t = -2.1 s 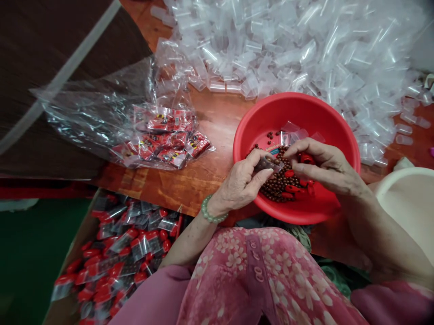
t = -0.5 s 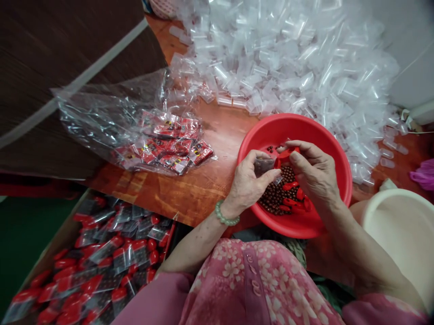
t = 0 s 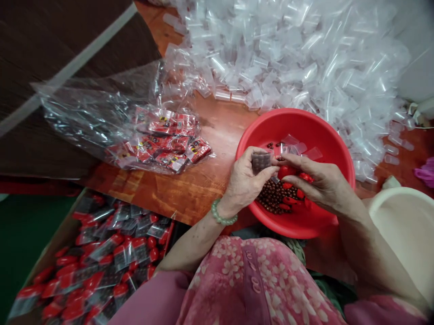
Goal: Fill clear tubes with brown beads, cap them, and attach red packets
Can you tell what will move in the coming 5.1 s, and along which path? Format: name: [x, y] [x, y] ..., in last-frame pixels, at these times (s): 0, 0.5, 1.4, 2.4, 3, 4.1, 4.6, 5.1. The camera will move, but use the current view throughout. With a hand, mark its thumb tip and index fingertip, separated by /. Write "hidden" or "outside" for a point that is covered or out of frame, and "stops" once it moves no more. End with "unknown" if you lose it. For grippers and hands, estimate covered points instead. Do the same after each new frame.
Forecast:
clear plastic tube: [262, 162] [263, 158] [279, 175] [280, 172] [280, 174] [269, 157] [275, 167] [274, 168]
red tube cap: hidden [297, 159] [310, 143] [303, 145] [301, 146] [299, 150] [286, 158] [281, 159]
left hand: [279, 168]/[268, 157] [276, 169]/[271, 152] [288, 176]/[289, 172] [279, 175]/[284, 168] [278, 178]/[283, 170] [279, 164]/[281, 153] [285, 172]/[287, 164] [285, 171]/[287, 168]
right hand: [287, 179]/[278, 158] [293, 162]/[301, 156] [308, 140]/[312, 139] [300, 146]/[305, 142] [301, 143]/[305, 141] [297, 155]/[307, 146] [283, 163]/[290, 152] [278, 173]/[282, 158]

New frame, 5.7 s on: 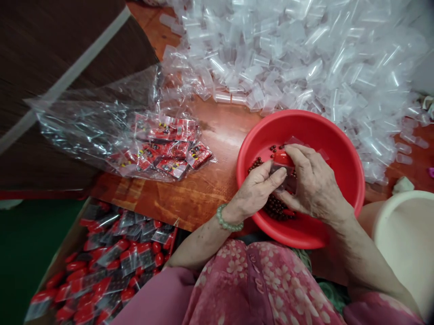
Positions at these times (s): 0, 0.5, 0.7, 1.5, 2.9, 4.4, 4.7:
clear plastic tube: hidden hidden hidden hidden hidden [263, 164] [263, 183]
left hand: [293, 171]/[297, 171] [297, 174]/[286, 181] [296, 179]/[289, 180] [293, 176]/[287, 182] [292, 166]/[286, 174] [269, 218]/[261, 180] [271, 225]/[259, 179]
right hand: [273, 184]/[281, 147] [271, 188]/[278, 155] [283, 193]/[284, 163] [285, 175]/[286, 171] [270, 191]/[274, 152] [261, 158]/[265, 160] [260, 194]/[265, 190]

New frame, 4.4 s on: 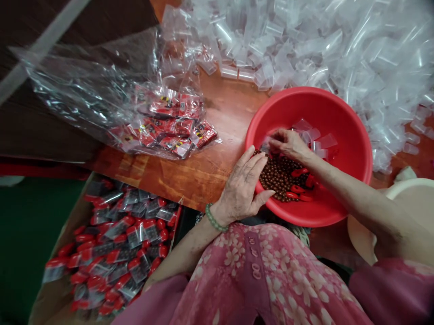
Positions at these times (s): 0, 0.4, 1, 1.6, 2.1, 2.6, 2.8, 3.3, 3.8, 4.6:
clear plastic tube: [268, 146] [269, 164] [286, 178] [286, 171] [282, 175] [273, 173] [284, 181] [285, 177] [285, 176] [283, 168]
left hand: [275, 195]/[270, 157] [276, 202]/[268, 155] [286, 182]/[289, 174] [287, 180]/[287, 175] [284, 182]/[282, 182] [281, 187]/[279, 173] [290, 191]/[292, 183] [287, 187]/[289, 178] [285, 186]/[290, 178] [285, 184]/[288, 177]
right hand: [267, 140]/[270, 142] [264, 174]/[269, 171] [278, 175]/[281, 179] [300, 181]/[292, 174] [289, 187]/[307, 186] [295, 177]/[291, 169] [306, 180]/[301, 176] [290, 192]/[295, 190] [316, 181]/[309, 177] [305, 170]/[303, 163]

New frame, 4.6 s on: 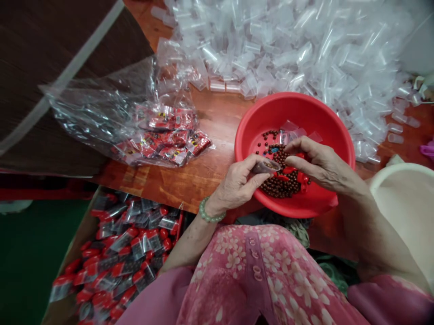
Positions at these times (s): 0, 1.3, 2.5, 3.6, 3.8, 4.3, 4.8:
clear plastic tube: [267, 166] [276, 164] [273, 171] [280, 178] [280, 179] [278, 173] [282, 177]
red tube cap: hidden [297, 167] [293, 166] [292, 170] [289, 170] [282, 164] [287, 169]
left hand: [271, 180]/[273, 174] [301, 164]/[282, 163] [297, 172]/[291, 164] [306, 192]/[293, 192] [301, 191]/[294, 192] [293, 183]/[287, 185] [294, 183]/[288, 185]
right hand: [284, 165]/[286, 160] [294, 177]/[282, 158] [291, 172]/[287, 156] [287, 178]/[283, 160] [283, 178]/[279, 167] [282, 170]/[276, 155] [288, 172]/[279, 169]

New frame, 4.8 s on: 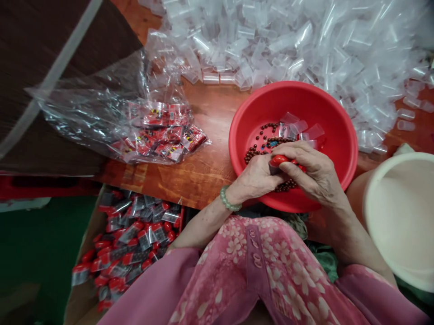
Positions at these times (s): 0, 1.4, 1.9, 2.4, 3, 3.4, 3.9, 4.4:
clear plastic tube: [275, 168] [282, 174] [290, 171] [295, 176] [297, 174] [290, 176] [226, 204] hidden
red tube cap: [279, 160] [286, 167] [296, 160] [303, 166] [298, 160] [290, 159] [226, 191] hidden
left hand: [287, 174]/[281, 176] [289, 183]/[287, 186] [305, 181]/[294, 181] [311, 178]/[298, 182] [320, 171]/[302, 179] [306, 162]/[304, 173] [225, 195]/[235, 194] unknown
right hand: [279, 163]/[269, 161] [290, 172]/[281, 169] [297, 166]/[285, 159] [295, 184]/[293, 153] [284, 178]/[294, 151] [279, 178]/[287, 152] [263, 201]/[254, 167] [295, 131]/[286, 128]

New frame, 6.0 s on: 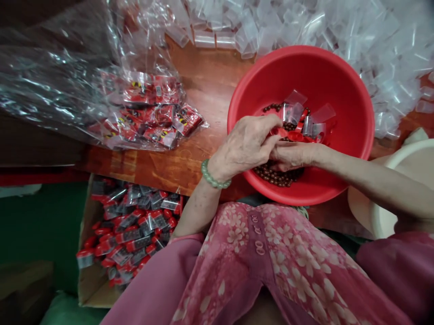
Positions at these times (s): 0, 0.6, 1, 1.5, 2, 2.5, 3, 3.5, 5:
clear plastic tube: hidden [282, 161] [282, 153] [281, 148] [265, 131] [261, 111] [261, 113] [260, 118] [263, 119]
red tube cap: hidden hidden hidden hidden hidden hidden [285, 109] [285, 114] [300, 122]
left hand: [276, 137]/[281, 133] [284, 139]/[289, 119] [288, 165]/[295, 137] [291, 162]/[300, 136] [276, 140]/[272, 127] [271, 123]/[269, 107] [269, 125]/[266, 105] [270, 131]/[272, 112] [275, 132]/[280, 113]

